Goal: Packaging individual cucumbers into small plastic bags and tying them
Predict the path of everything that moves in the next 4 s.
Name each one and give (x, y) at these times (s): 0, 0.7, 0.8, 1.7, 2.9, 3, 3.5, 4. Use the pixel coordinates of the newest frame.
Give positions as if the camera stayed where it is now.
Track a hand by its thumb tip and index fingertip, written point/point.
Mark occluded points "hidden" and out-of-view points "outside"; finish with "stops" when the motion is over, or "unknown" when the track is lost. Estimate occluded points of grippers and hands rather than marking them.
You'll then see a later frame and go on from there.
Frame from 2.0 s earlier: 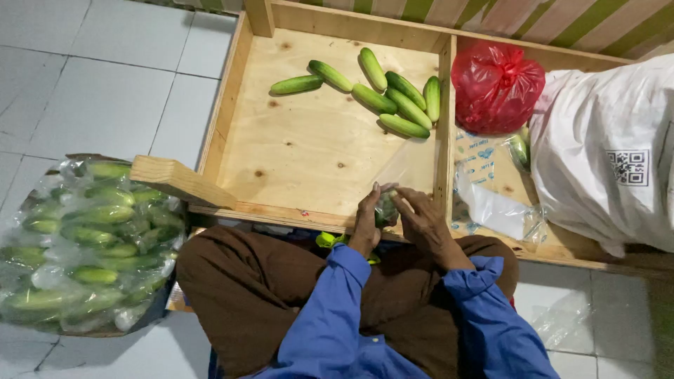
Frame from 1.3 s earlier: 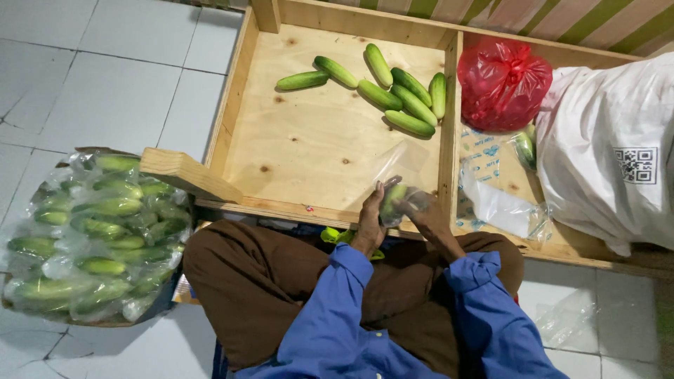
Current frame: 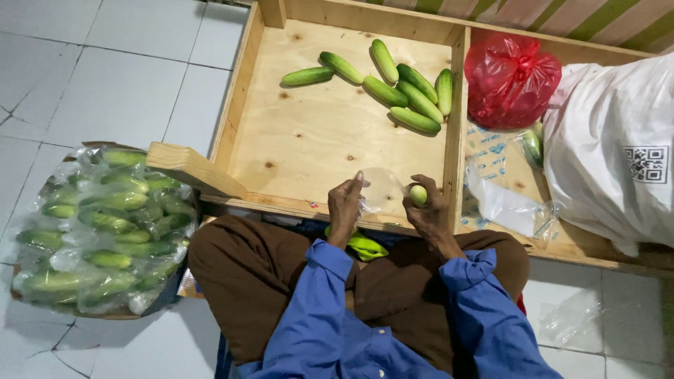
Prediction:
short green cucumber: (418, 196) (427, 188) (424, 188) (425, 193) (398, 195) (395, 194) (399, 186) (393, 200)
small clear plastic bag: (380, 193) (390, 193) (377, 189) (391, 190) (359, 186) (364, 185) (361, 191) (367, 188)
left hand: (361, 177)/(367, 185) (381, 176)/(372, 175) (407, 193)/(394, 187) (403, 199)/(381, 191) (355, 195)/(357, 184) (358, 198)/(359, 189) (365, 192)/(359, 185) (368, 179)/(360, 173)
right hand: (407, 193)/(410, 178) (401, 187)/(411, 185) (401, 191)/(409, 184) (404, 193)/(407, 184) (393, 199)/(398, 185) (392, 196)/(396, 181) (377, 191)/(395, 176) (383, 212)/(391, 180)

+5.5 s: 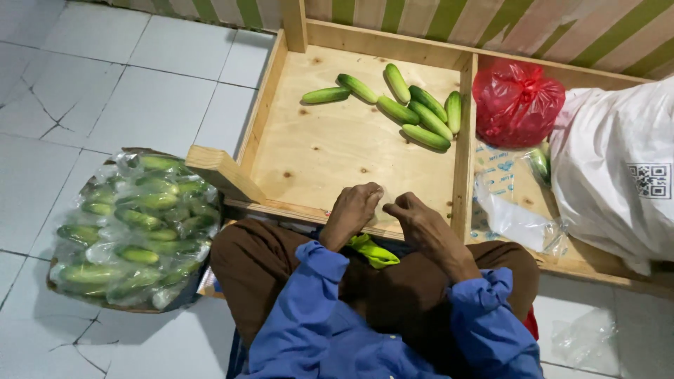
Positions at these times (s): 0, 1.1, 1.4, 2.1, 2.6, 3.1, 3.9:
left hand: (380, 192)/(383, 195) (371, 189)/(370, 190) (372, 190)/(368, 193) (375, 189)/(369, 186) (379, 181)/(370, 182) (389, 194)/(384, 191) (391, 191)/(393, 187)
right hand: (398, 215)/(390, 216) (397, 197)/(396, 194) (399, 198)/(415, 168) (393, 188)/(395, 182) (389, 190)/(390, 185) (384, 202)/(383, 186) (392, 193)/(395, 185)

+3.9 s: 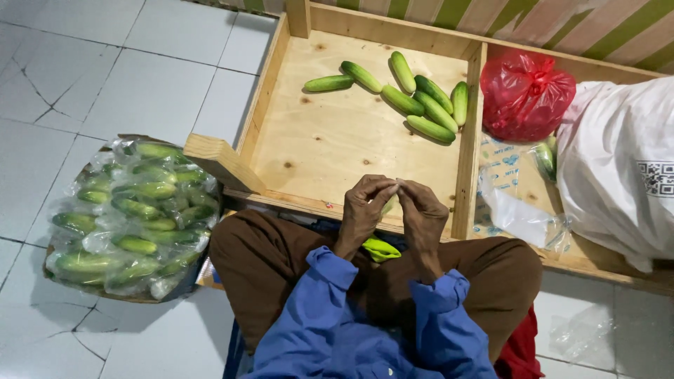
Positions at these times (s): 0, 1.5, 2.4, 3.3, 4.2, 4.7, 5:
short green cucumber: (385, 204) (376, 196) (348, 179) hidden hidden hidden hidden
small clear plastic bag: (389, 199) (381, 188) (349, 185) (360, 203) (364, 207) stops
left hand: (396, 186)/(398, 183) (382, 159)/(371, 159) (376, 198)/(369, 205) (354, 204)/(355, 194) (363, 207)/(360, 199) stops
right hand: (397, 188)/(400, 181) (398, 178)/(405, 171) (377, 217)/(375, 214) (366, 203)/(365, 199) (366, 210)/(365, 200) stops

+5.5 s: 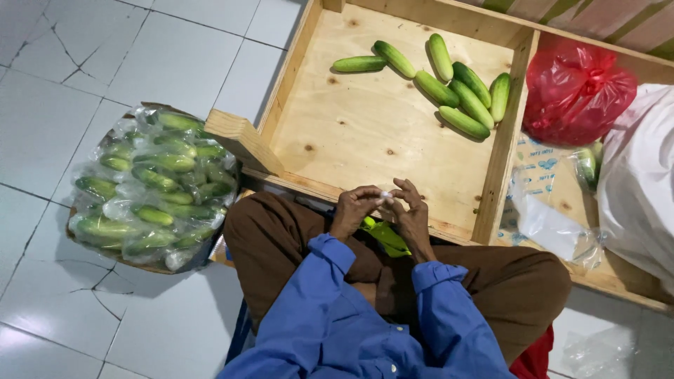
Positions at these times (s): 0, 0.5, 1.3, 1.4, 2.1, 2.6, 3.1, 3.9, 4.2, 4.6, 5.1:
short green cucumber: hidden hidden hidden hidden (276, 202) (132, 177) (135, 122) (145, 125) (144, 125) (142, 123) (151, 125)
small clear plastic bag: (386, 199) (387, 198) (381, 202) (381, 202) (273, 198) (135, 172) (133, 117) (141, 122) (142, 122) (140, 122) (150, 123)
left hand: (384, 202)/(380, 193) (382, 198)/(382, 193) (380, 201)/(382, 195) (380, 200)/(383, 195) (255, 190)/(255, 183) (104, 159)/(110, 163) (110, 115)/(108, 115) (119, 127)/(125, 131) (124, 127)/(132, 131) (129, 134)/(135, 127) (135, 141)/(138, 135)
right hand: (387, 201)/(388, 196) (381, 208)/(388, 177) (383, 207)/(378, 189) (384, 207)/(381, 190) (296, 212)/(301, 180) (173, 175)/(188, 138) (140, 120)/(162, 96) (164, 151)/(148, 122) (159, 151)/(145, 126) (159, 130)/(154, 109) (182, 134)/(162, 118)

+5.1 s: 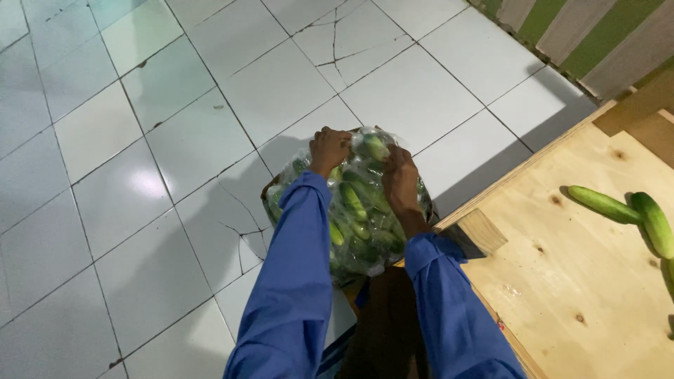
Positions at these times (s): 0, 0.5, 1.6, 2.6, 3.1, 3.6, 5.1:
slender green cucumber: (603, 205) (603, 205) (603, 205) (603, 205) (603, 205) (602, 203) (555, 288)
dark-tipped green cucumber: (653, 224) (653, 224) (653, 224) (653, 224) (653, 224) (653, 224) (594, 298)
left hand: (345, 145)/(349, 139) (344, 141)/(349, 134) (453, 279)/(451, 285) (548, 353)/(559, 348) (570, 281)/(581, 264) (572, 220)/(602, 190) (526, 293)/(545, 279)
right hand: (390, 168)/(386, 147) (386, 166)/(384, 154) (444, 286)/(445, 273) (560, 350)/(577, 340) (584, 306)/(609, 290) (590, 240)/(619, 218) (562, 318)/(602, 309)

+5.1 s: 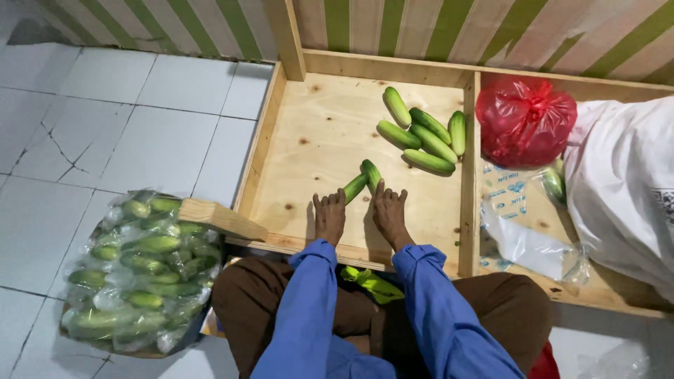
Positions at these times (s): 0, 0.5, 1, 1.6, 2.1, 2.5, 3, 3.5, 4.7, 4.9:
slender green cucumber: (351, 191) (355, 206) (358, 211) (356, 217) (358, 212) (339, 217) (332, 221) (330, 230) (359, 246) (371, 273)
dark-tipped green cucumber: (373, 178) (379, 201) (385, 211) (383, 207) (380, 216) stops
neon yellow-green cloth: (372, 284) (372, 284) (372, 284) (372, 284) (372, 284) (372, 284) (355, 271) (377, 279) (349, 300) (379, 252)
left hand: (339, 209)/(340, 191) (337, 223)/(343, 204) (350, 222)/(351, 207) (347, 215)/(342, 204) (351, 210)/(342, 192) (328, 208)/(324, 199) (327, 209)/(329, 200) (319, 221)/(323, 207) (331, 251)/(342, 228) (363, 251)/(370, 234)
right hand: (375, 204)/(383, 180) (388, 226)/(390, 200) (369, 230)/(389, 201) (370, 232)/(373, 215) (365, 232)/(375, 218) (350, 259)/(362, 237) (366, 284)/(366, 271) (385, 276)/(399, 255) (355, 312)/(357, 297) (389, 247)/(386, 238)

